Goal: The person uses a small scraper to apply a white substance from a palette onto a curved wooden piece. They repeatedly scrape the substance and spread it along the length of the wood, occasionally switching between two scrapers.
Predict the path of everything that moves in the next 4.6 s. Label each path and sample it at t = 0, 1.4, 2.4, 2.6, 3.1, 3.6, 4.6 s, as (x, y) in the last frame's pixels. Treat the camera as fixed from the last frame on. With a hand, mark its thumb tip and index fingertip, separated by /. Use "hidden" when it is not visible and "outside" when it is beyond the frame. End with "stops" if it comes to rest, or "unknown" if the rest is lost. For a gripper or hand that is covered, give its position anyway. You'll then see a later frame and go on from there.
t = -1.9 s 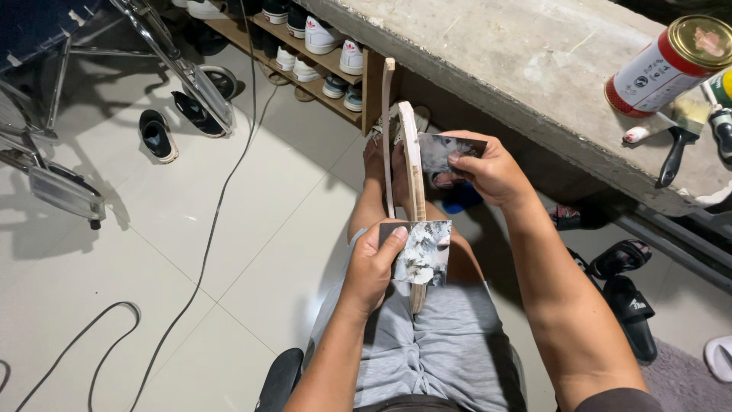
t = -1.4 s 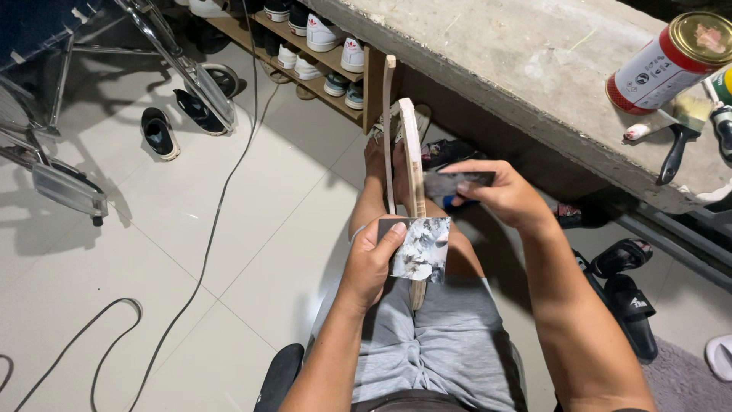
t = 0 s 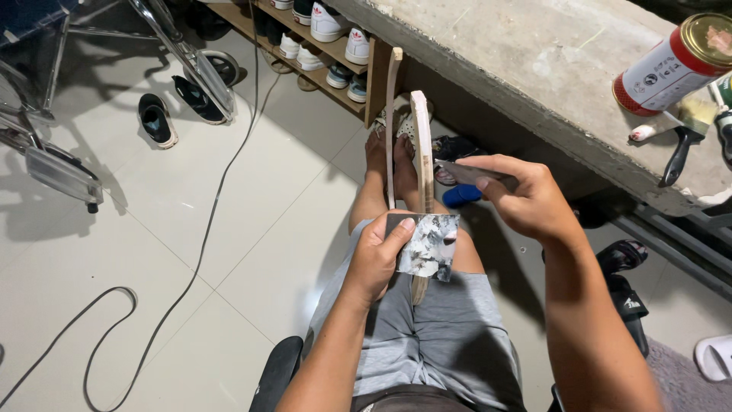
putty-covered metal scraper palette: (423, 244) (396, 236) (399, 230) (393, 238) (424, 258) stops
thin metal scraper blade: (470, 174) (466, 257) (471, 265) (498, 198) (450, 170) (441, 183) (454, 164)
left hand: (411, 221)/(418, 214) (372, 208)/(378, 205) (379, 207)/(391, 213) (374, 216)/(385, 218) (415, 233)/(423, 233) (421, 234)/(426, 237) (419, 235)/(422, 241)
right hand: (481, 180)/(461, 161) (467, 258)/(466, 233) (479, 276)/(466, 250) (500, 206)/(505, 188) (475, 178)/(454, 167) (456, 194)/(438, 176) (480, 175)/(444, 157)

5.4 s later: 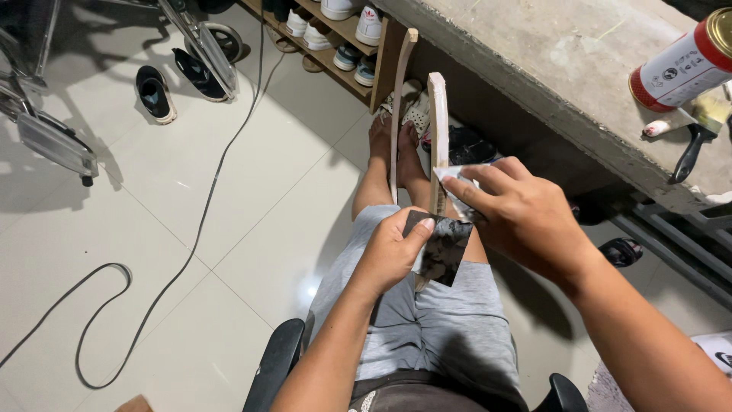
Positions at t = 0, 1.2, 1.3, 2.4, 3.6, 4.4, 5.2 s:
putty-covered metal scraper palette: (438, 246) (423, 234) (418, 226) (421, 226) (437, 246) stops
thin metal scraper blade: (461, 189) (493, 221) (487, 242) (474, 238) (463, 97) (458, 137) (455, 156)
left hand: (429, 221)/(432, 226) (411, 208)/(417, 211) (407, 198)/(406, 159) (410, 201)/(423, 203) (430, 222)/(430, 231) stops
right hand: (469, 206)/(445, 182) (498, 228)/(478, 216) (488, 244)/(463, 231) (508, 248)/(458, 230) (494, 106)/(452, 89) (485, 134)/(447, 114) (478, 175)/(444, 141)

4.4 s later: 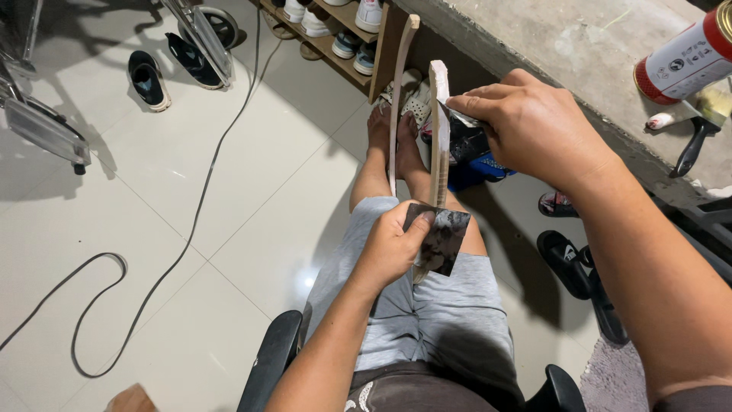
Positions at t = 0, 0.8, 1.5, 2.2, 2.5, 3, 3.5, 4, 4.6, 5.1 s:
putty-covered metal scraper palette: (436, 238) (436, 238) (440, 246) (441, 257) (442, 257) (433, 228) (435, 230) (436, 233) (402, 236) (401, 230)
thin metal scraper blade: (461, 128) (457, 148) (466, 168) (469, 192) (475, 210) (472, 66) (458, 87) (460, 122) (486, 203) (470, 244)
left hand: (428, 214)/(433, 219) (428, 214)/(431, 221) (435, 222)/(439, 226) (440, 236)/(448, 233) (437, 237)/(446, 235) (426, 201)/(432, 199) (425, 202)/(430, 202) (429, 203)/(432, 206) (392, 215)/(400, 211) (383, 204)/(390, 208)
right hand: (488, 125)/(449, 104) (481, 168)/(447, 133) (483, 183)/(449, 156) (482, 207)/(449, 183) (499, 215)/(458, 202) (487, 77)/(464, 65) (476, 94)/(450, 81) (492, 133)/(458, 116) (521, 211)/(472, 196) (476, 250)/(456, 235)

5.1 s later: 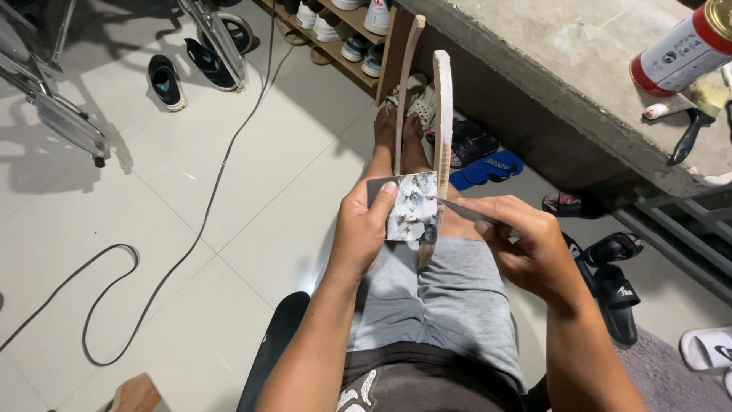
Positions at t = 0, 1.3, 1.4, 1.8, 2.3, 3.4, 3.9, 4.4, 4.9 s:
putty-covered metal scraper palette: (406, 206) (410, 203) (411, 211) (426, 234) (431, 236) (425, 239) (422, 246) (418, 249) (417, 255)
thin metal scraper blade: (471, 213) (474, 237) (495, 189) (480, 148) (467, 142) (449, 168) (446, 180) (443, 190) (441, 199)
left hand: (390, 181)/(396, 185) (399, 184)/(394, 153) (399, 190)/(406, 190) (423, 211)/(430, 211) (426, 215)/(430, 218) (421, 216)/(423, 221) (417, 222)/(418, 226) (414, 228)/(416, 230) (417, 234)/(418, 237)
right hand: (477, 219)/(458, 204) (488, 241)/(467, 240) (509, 198)/(486, 185) (492, 154)/(470, 135) (491, 151)/(463, 131) (469, 185)/(445, 156) (468, 191)/(446, 167) (462, 202)/(443, 175) (456, 214)/(440, 182)

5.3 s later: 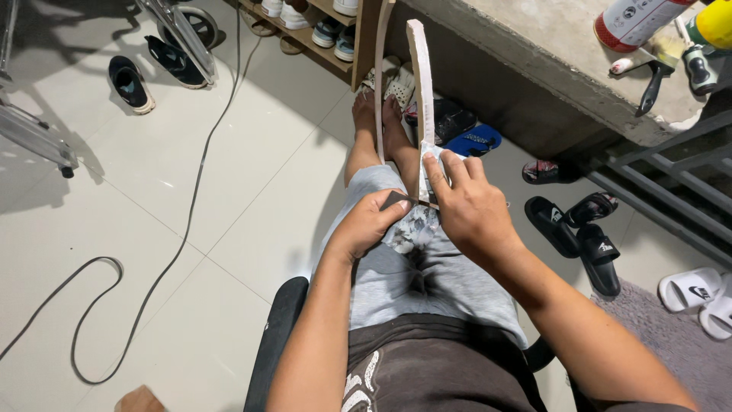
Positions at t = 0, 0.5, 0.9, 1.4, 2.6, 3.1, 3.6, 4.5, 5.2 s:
putty-covered metal scraper palette: (411, 225) (410, 229) (406, 236) (393, 195) (417, 192) (372, 181) (386, 181) (393, 188) (395, 188)
thin metal scraper blade: (431, 172) (436, 184) (441, 199) (487, 213) (484, 216) (463, 166) (472, 162) (475, 184) (477, 212)
left hand: (412, 205)/(414, 206) (415, 208)/(419, 206) (413, 211)/(417, 209) (379, 175)/(382, 174) (400, 164)/(408, 160) (361, 160)/(364, 160) (362, 164)/(365, 162) (373, 164)/(374, 168) (376, 166)/(380, 173)
right hand: (448, 188)/(428, 155) (449, 199)/(430, 169) (455, 214)/(432, 187) (484, 224)/(483, 217) (484, 218)/(483, 200) (461, 159)/(465, 156) (478, 158)/(479, 145) (484, 187)/(474, 176) (477, 213)/(466, 202)

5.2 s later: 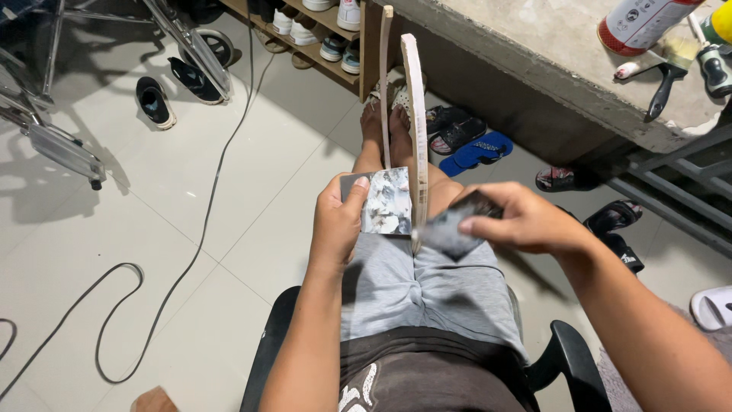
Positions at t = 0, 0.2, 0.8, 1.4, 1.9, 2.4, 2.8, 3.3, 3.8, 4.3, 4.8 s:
putty-covered metal scraper palette: (381, 201) (385, 204) (403, 224) (399, 227) (398, 220) (401, 225) (399, 228) (399, 233) (399, 234) (377, 205) (397, 200)
thin metal scraper blade: (460, 225) (477, 172) (428, 174) (434, 159) (446, 147) (433, 157) (435, 164) (438, 178) (441, 194) (472, 208) (434, 211)
left hand: (362, 180)/(366, 186) (368, 183)/(370, 188) (394, 196)/(397, 199) (390, 206)/(394, 207) (388, 196)/(392, 195) (389, 199)/(390, 200) (392, 201)/(393, 203) (391, 207)/(392, 210) (389, 207)/(391, 211) (355, 190)/(358, 186) (378, 184)/(379, 184)
right hand: (460, 226)/(449, 215) (478, 179)/(474, 166) (436, 188)/(424, 165) (450, 184)/(440, 154) (468, 160)/(440, 135) (456, 165)/(432, 148) (451, 176)/(429, 158) (446, 190)/(426, 173) (449, 211)/(424, 192) (470, 218)/(466, 187) (460, 235)/(426, 219)

